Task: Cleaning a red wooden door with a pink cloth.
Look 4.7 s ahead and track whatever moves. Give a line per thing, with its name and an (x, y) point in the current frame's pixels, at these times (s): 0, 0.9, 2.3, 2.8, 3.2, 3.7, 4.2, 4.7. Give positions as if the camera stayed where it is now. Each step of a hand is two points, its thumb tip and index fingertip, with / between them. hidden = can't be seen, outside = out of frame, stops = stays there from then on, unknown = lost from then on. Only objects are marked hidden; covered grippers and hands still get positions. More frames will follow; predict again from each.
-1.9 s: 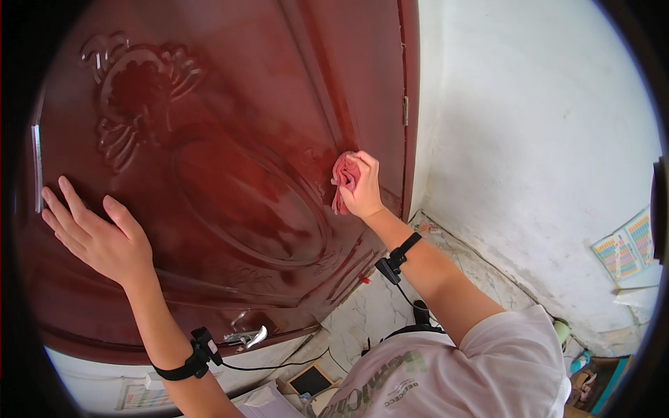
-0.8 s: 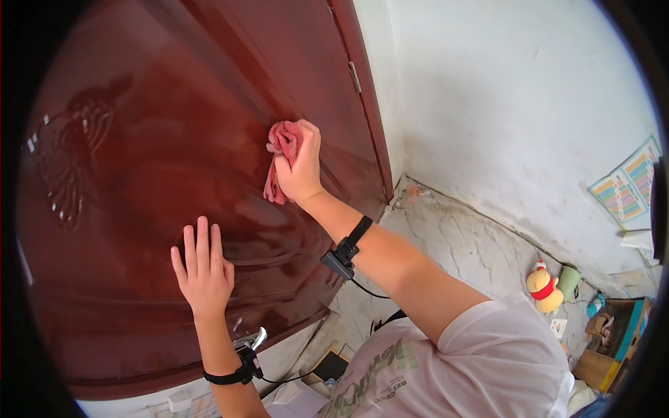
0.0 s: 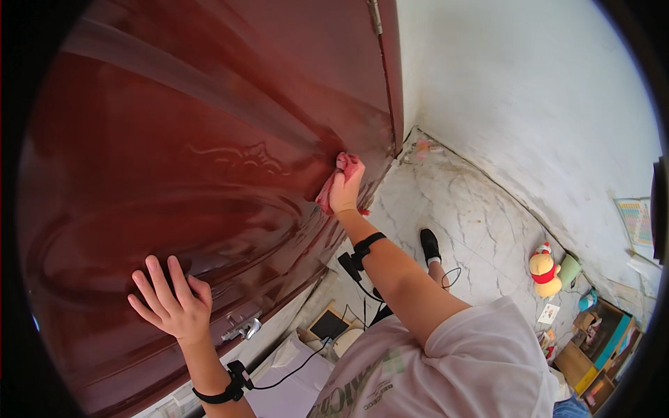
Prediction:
left hand: (179, 274)/(166, 253) (189, 268)/(181, 245) (213, 246)/(192, 223) (124, 357)/(105, 358) (99, 351)/(68, 357) (94, 339)/(65, 349) (96, 340)/(66, 347) (97, 348)/(67, 353)
right hand: (339, 170)/(347, 151) (333, 157)/(334, 147) unknown

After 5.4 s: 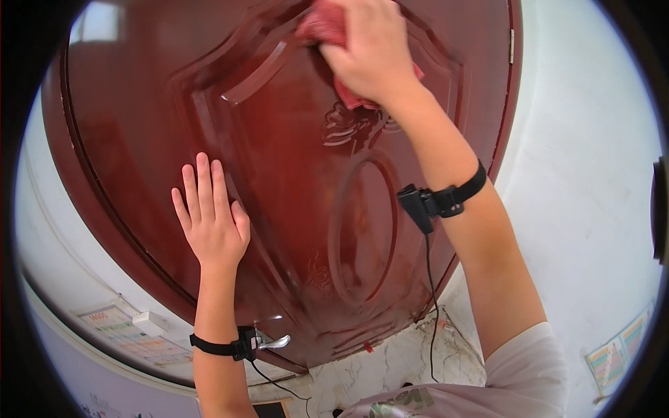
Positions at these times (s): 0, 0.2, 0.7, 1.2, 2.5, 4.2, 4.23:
pink cloth: (334, 44) (267, 95) (307, 209) (241, 120) (295, 200) (232, 114) (226, 127)
left hand: (224, 200)/(213, 158) (221, 199)/(208, 159) (203, 203)/(200, 166) (203, 206)/(202, 166) stops
right hand: (329, 38)/outside (261, 102)/(253, 69) (300, 211)/(277, 206) (241, 119)/(232, 94) (298, 197)/(281, 175) (232, 118)/(229, 83) (230, 123)/(223, 88)

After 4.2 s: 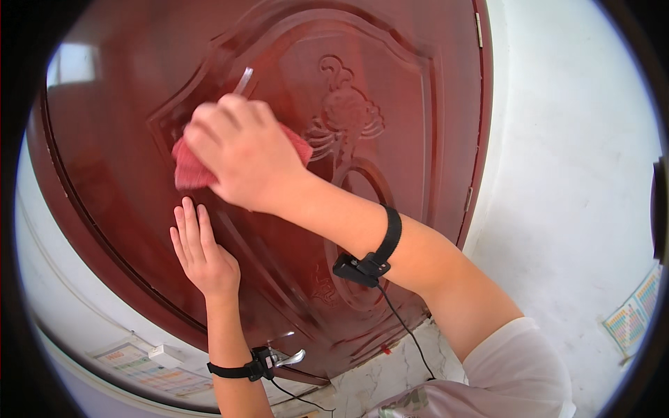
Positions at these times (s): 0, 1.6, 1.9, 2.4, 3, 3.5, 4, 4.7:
pink cloth: (207, 161) (411, 132) (417, 133) (253, 224) (342, 315) (279, 190) (306, 285) (353, 328)
left hand: (200, 239)/(196, 202) (196, 239)/(189, 203) (195, 238)/(188, 203) (196, 240)/(188, 200) (200, 235)/(197, 196) (201, 231)/(199, 191) (218, 230)/(214, 197) (261, 253)/(262, 225)
right hand: (211, 156)/(198, 124) (405, 129)/(420, 103) (415, 125)/(430, 103) (247, 217)/(233, 203) (335, 325)/(322, 324) (272, 165)/(241, 144) (308, 285)/(287, 283) (341, 342)/(334, 341)

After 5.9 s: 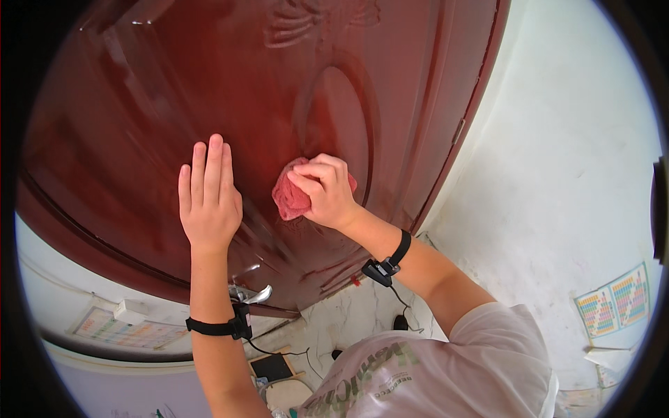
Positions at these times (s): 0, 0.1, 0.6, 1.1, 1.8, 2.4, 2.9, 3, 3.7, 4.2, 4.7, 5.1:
pink cloth: (298, 190) (304, 204) (352, 239) (364, 180) (321, 163) (352, 236) (406, 102) (407, 86) (378, 199) (388, 101) outside (386, 2)
left hand: (217, 175)/(220, 140) (215, 174)/(219, 140) (211, 180)/(208, 146) (208, 182)/(208, 148) (214, 176)/(216, 142) (214, 181)/(209, 147) (214, 174)/(214, 140) (213, 175)/(211, 141) (205, 184)/(198, 152) (215, 179)/(216, 146) (214, 181)/(214, 148) (210, 180)/(211, 149)
right hand: (296, 190)/(289, 173) (304, 204)/(296, 191) (348, 242)/(336, 236) (364, 183)/(357, 165) (321, 164)/(302, 149) (343, 250)/(334, 248) (404, 94)/(432, 68) (402, 72)/(436, 51) (377, 192)/(394, 180) (382, 97)/(410, 67) outside outside

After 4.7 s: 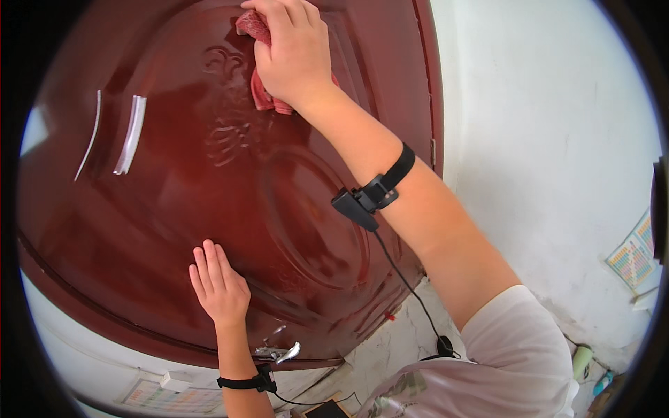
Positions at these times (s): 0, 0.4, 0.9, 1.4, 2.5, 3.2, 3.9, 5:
pink cloth: (261, 57) (304, 74) (345, 91) (370, 168) (382, 231) (385, 257) (394, 286) (393, 279)
right hand: (261, 33)/(252, 4) (310, 59)/(319, 22) (346, 65)/(369, 42) (372, 149)/(391, 133) (385, 222)/(397, 207) (389, 245)/(400, 238) (399, 265)/(409, 265) (395, 264)/(403, 261)

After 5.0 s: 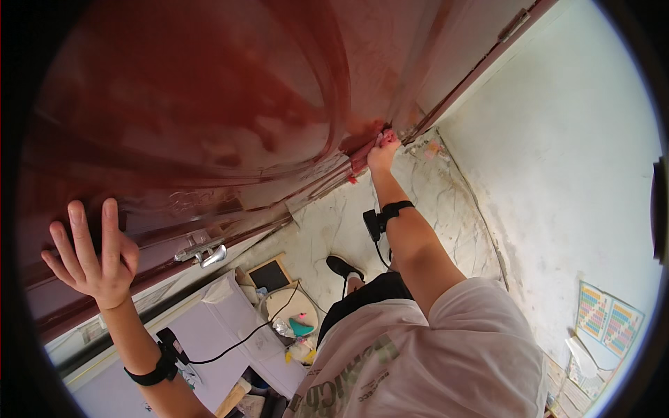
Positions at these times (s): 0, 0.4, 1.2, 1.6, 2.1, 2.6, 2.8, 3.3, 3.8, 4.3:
pink cloth: (372, 148) (343, 175) (266, 213) (228, 214) hidden hidden (83, 228) (244, 206) (267, 196) (125, 161)
left hand: (107, 222)/(111, 186) (154, 235)/(158, 200) (236, 263)/(229, 237) (241, 256)/(229, 232) (241, 249)/(231, 226) (246, 247)/(231, 225) (247, 248)/(232, 226) (246, 254)/(231, 232) stops
right hand: (381, 131)/(392, 130) (350, 159)/(359, 155) (272, 200)/(260, 196) (233, 192)/(217, 189) unknown

